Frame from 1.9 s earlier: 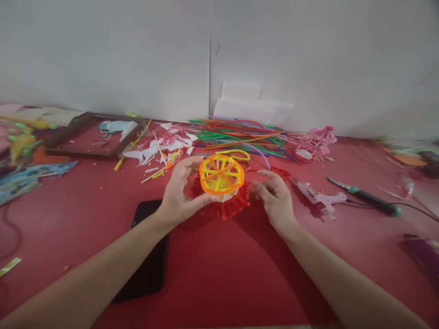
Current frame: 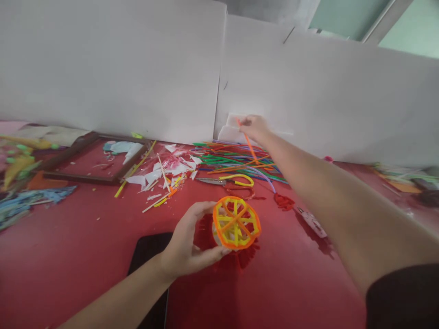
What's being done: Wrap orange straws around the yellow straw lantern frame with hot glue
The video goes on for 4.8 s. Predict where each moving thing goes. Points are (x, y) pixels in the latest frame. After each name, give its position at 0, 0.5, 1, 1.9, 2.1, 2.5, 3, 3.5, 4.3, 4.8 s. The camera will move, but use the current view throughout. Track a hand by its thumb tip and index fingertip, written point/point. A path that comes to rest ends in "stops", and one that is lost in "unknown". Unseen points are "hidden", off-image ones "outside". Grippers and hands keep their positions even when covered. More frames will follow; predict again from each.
yellow and orange straw lantern frame with red fringe: (236, 228) (235, 230) (235, 230) (238, 224) (237, 224) (246, 212) (245, 223) (243, 231) (245, 237) (243, 236)
orange straw: (250, 145) (278, 131) (212, 174) (288, 249) (288, 223) (283, 193) (300, 193) (288, 204) (280, 236) (299, 255)
left hand: (227, 248)/(216, 207) (210, 245)/(208, 198) (221, 175)/(215, 178) (245, 255)/(227, 190) (246, 245)/(229, 196) (250, 239)/(242, 184) (247, 255)/(240, 194) (231, 229)/(234, 196) (239, 255)/(241, 227) (237, 250)/(242, 231)
right hand: (238, 126)/(239, 125) (250, 113)/(247, 111) (224, 173)/(218, 178) (265, 212)/(266, 215) (270, 201)/(269, 200) (273, 192)/(258, 193) (256, 195)/(248, 201) (263, 197)/(255, 202) (254, 227)/(243, 227) (258, 227)/(245, 236)

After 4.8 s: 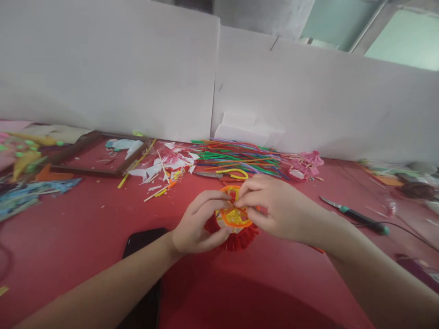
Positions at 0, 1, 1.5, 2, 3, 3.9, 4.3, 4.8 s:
yellow and orange straw lantern frame with red fringe: (235, 214) (238, 221) stops
left hand: (230, 228)/(234, 209) (221, 212)/(227, 199) (221, 210)/(230, 205) (222, 210)/(231, 207) (220, 238)/(226, 196) (232, 235)/(231, 195) (228, 221)/(235, 192) (225, 213)/(233, 191)
right hand: (249, 206)/(238, 216) (231, 192)/(231, 191) (237, 198)/(232, 202) (243, 196)/(244, 204) (238, 202)/(240, 207) (249, 195)/(257, 206) (246, 196)/(242, 199) (249, 203)/(253, 206)

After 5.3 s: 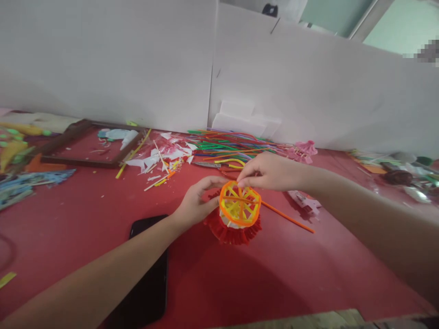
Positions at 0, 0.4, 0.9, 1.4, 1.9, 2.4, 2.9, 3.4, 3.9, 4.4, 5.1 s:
yellow and orange straw lantern frame with red fringe: (238, 210) (237, 210) (238, 200) (237, 206) (236, 206) (237, 207) (236, 207) (236, 194) (229, 188) (231, 210) (232, 197)
left hand: (226, 198)/(228, 180) (227, 196)/(227, 183) (235, 223)/(229, 176) (229, 215)/(236, 178) (229, 212)/(234, 176) (227, 205)/(235, 179) (226, 201)/(233, 177) (220, 180)/(220, 184) (228, 198)/(220, 173) (228, 190)/(231, 187) (231, 202)/(230, 180)
right hand: (242, 182)/(239, 187) (243, 186)/(245, 193) (249, 182)/(253, 189) (245, 185)/(247, 189) (246, 185)/(250, 190) (245, 185)/(247, 190) (243, 187)/(246, 192) (261, 195)/(252, 195) (247, 190)/(240, 187) (243, 179)/(240, 183) (247, 199)/(245, 201)

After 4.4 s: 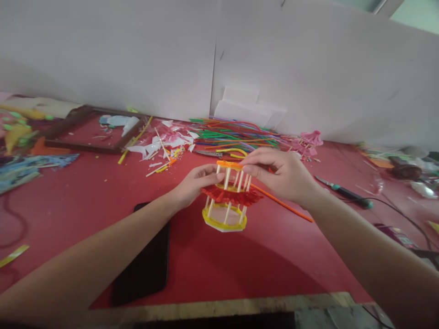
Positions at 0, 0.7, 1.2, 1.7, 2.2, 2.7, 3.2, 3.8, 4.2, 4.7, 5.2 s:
yellow and orange straw lantern frame with red fringe: (229, 195) (231, 183) (230, 181) (236, 196) (239, 200) (241, 200) (241, 200) (239, 197) (238, 190) (237, 190) (234, 192)
left hand: (226, 176)/(230, 174) (229, 189)/(229, 167) (227, 190)/(224, 167) (223, 196)/(227, 170) (233, 213)/(237, 172) (232, 213)/(236, 171) (233, 214)/(237, 170) (219, 185)/(233, 178) (222, 190)/(227, 187) (219, 196)/(224, 171) (220, 171)/(222, 179)
right hand: (242, 165)/(239, 170) (246, 185)/(244, 188) (248, 183)/(246, 182) (241, 173)/(242, 178) (250, 177)/(245, 178) (253, 180)/(256, 186) (243, 173)/(241, 176) (245, 170)/(245, 166) (250, 175)/(248, 174) (241, 164)/(244, 171) (254, 192)/(253, 194)

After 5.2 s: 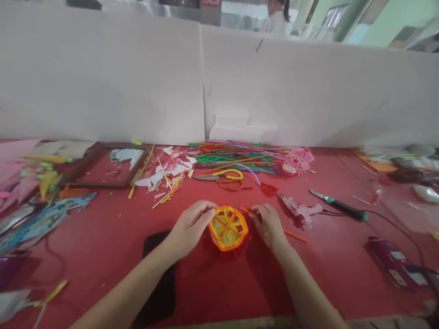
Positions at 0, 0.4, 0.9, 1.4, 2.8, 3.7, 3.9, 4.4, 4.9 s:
yellow and orange straw lantern frame with red fringe: (228, 228) (235, 241) (234, 243) (237, 248) (230, 235) (236, 239) (239, 238) (241, 236) (240, 242)
orange straw: (278, 228) (274, 220) (261, 211) (264, 212) (276, 246) (275, 225) (266, 227) (273, 208) (266, 218)
left hand: (215, 208)/(218, 212) (220, 220)/(224, 219) (220, 220)/(227, 219) (226, 227)/(230, 224) (211, 235)/(211, 222) (225, 245)/(213, 223) (233, 252)/(220, 228) (224, 232)/(226, 220) (223, 236)/(224, 228)
right hand: (251, 213)/(250, 214) (257, 212)/(254, 212) (235, 219)/(226, 226) (231, 222)/(233, 224) (315, 218)/(300, 205) (267, 226)/(259, 224) (263, 227)/(253, 230) (252, 216)/(247, 223) (238, 226)/(237, 230)

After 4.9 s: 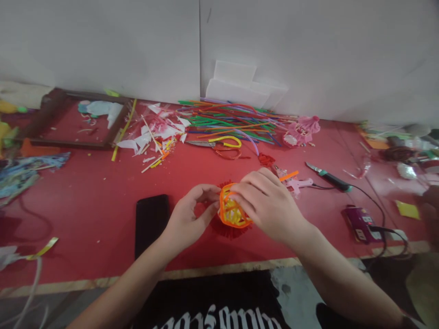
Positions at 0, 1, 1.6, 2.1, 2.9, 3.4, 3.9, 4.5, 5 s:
yellow and orange straw lantern frame with red fringe: (235, 207) (237, 216) (235, 209) (231, 198) (226, 210) (233, 213) (234, 214) (229, 214) (229, 212)
orange straw: (264, 186) (265, 200) (250, 222) (236, 231) (262, 229) (258, 233) (260, 234) (256, 233) (254, 232)
pink hot glue gun: (293, 182) (293, 182) (293, 182) (293, 182) (299, 181) (289, 213) (280, 218) (271, 196) (270, 210)
left hand: (217, 202)/(219, 194) (229, 211)/(230, 199) (224, 205)/(223, 190) (217, 196)/(216, 180) (210, 208)/(208, 195) (216, 212)/(213, 201) (218, 213)/(215, 205) (213, 213)/(204, 206) (209, 211)/(202, 207)
right hand: (234, 192)/(233, 197) (235, 202)/(236, 206) (243, 218)/(237, 207) (241, 232)/(231, 231) (300, 187)/(297, 179) (281, 218)/(276, 213) (275, 223)/(271, 220) (263, 202)/(263, 208) (267, 215)/(262, 215)

